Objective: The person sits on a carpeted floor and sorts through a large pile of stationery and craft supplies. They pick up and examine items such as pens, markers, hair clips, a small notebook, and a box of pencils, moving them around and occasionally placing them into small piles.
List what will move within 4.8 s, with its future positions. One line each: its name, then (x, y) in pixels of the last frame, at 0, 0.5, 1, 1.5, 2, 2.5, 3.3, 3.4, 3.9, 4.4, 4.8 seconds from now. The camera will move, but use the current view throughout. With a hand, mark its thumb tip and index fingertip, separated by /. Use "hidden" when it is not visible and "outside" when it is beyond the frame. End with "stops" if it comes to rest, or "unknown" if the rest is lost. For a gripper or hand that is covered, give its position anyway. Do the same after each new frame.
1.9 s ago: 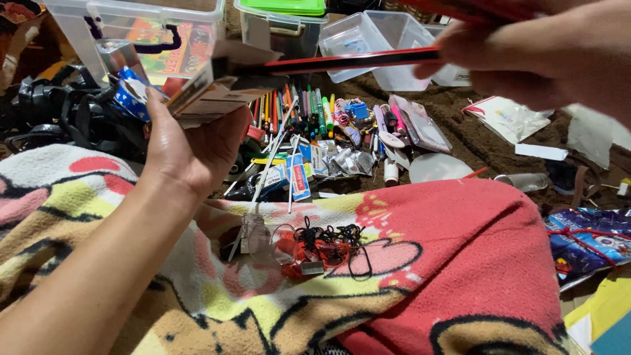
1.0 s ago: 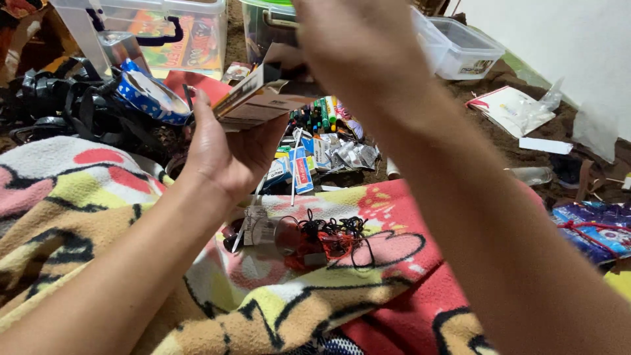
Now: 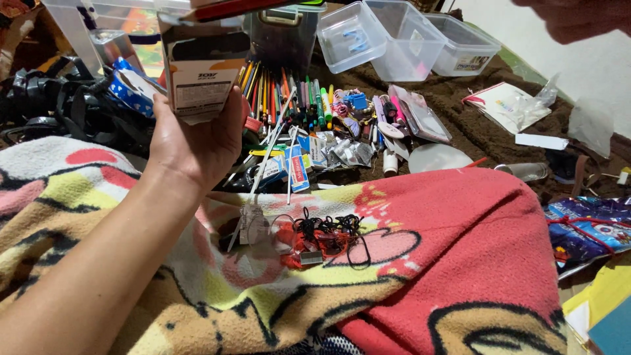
cardboard pencil box: (204, 69) (207, 78) (230, 97) (228, 110) (207, 100) (205, 104) (219, 114) (221, 113) (233, 117) (234, 119) (232, 123)
red and black pencil: (251, 5) (292, 15) (273, 39) hidden hidden hidden hidden hidden hidden hidden hidden
red and black pencil: hidden hidden hidden hidden (349, 70) (370, 88) (346, 55) (352, 47) (329, 54) (281, 94) (289, 113)
left hand: (163, 80)/(217, 74) (153, 86)/(219, 80) (161, 96)/(232, 92) (169, 108)/(235, 108) (171, 108)/(222, 97) (169, 103)/(216, 88) (165, 113)/(226, 105) (167, 112)/(226, 103) (176, 103)/(240, 106) (184, 99)/(248, 105) (174, 98)/(241, 109)
right hand: outside/(384, 5) outside/(359, 12) (302, 2)/(298, 17) (245, 12)/(232, 17) (424, 104)/(397, 97) (448, 55)/(411, 80) (378, 2)/(358, 34) outside/(358, 28) outside/(336, 35) (313, 79)/(280, 98) (292, 125)/(306, 114)

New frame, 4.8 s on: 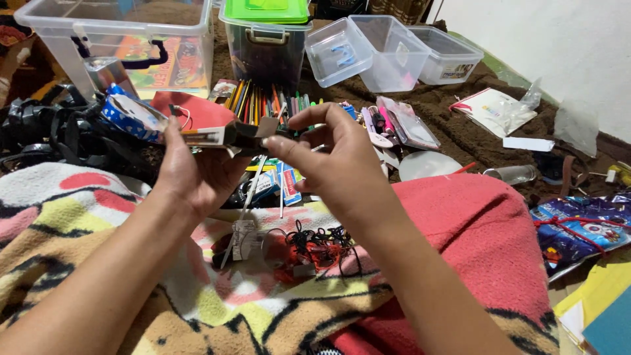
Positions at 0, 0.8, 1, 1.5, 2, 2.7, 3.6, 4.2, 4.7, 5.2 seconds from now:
cardboard pencil box: (222, 138) (206, 140) (224, 145) (230, 151) (248, 161) (257, 147) (258, 124) (221, 126) (222, 127) (215, 126)
red and black pencil: (270, 130) (285, 155) hidden hidden hidden hidden hidden hidden hidden hidden
left hand: (164, 117)/(230, 124) (150, 112)/(214, 118) (167, 111)/(225, 122) (173, 113)/(237, 130) (196, 118)/(250, 139) (226, 128)/(240, 123) (192, 113)/(232, 123) (196, 115)/(223, 119) (193, 125)/(225, 127) (195, 126)/(224, 129)
right hand: (274, 141)/(289, 128) (303, 155)/(300, 161) (287, 164)/(287, 167) (277, 168)/(278, 156) (271, 174)/(275, 156) (307, 125)/(310, 145) (319, 136)/(322, 92) (289, 79)/(270, 95) (252, 81)/(260, 88) (269, 63)/(248, 57)

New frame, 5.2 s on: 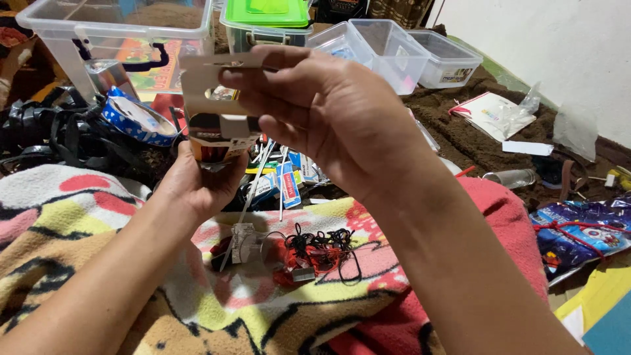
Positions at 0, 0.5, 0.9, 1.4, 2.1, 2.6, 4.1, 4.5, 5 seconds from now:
cardboard pencil box: (219, 126) (229, 123) (230, 114) (233, 131) (271, 152) (300, 148) (248, 153) (253, 160) (252, 150)
left hand: (197, 126)/(226, 130) (205, 127)/(231, 132) (212, 133)/(235, 134) (211, 136)/(232, 138) (240, 158)/(265, 159) (289, 101)/(289, 81) (209, 23)/(223, 27) (218, 19)/(229, 24) (220, 27)/(228, 31)
right hand: (277, 63)/(256, 58) (259, 45)/(256, 54) (249, 21)/(242, 34) (281, 59)/(270, 78) (319, 119)/(303, 127) (351, 64)/(333, 82) (263, 68)/(269, 75) (264, 81)/(273, 89) (266, 81)/(262, 52)

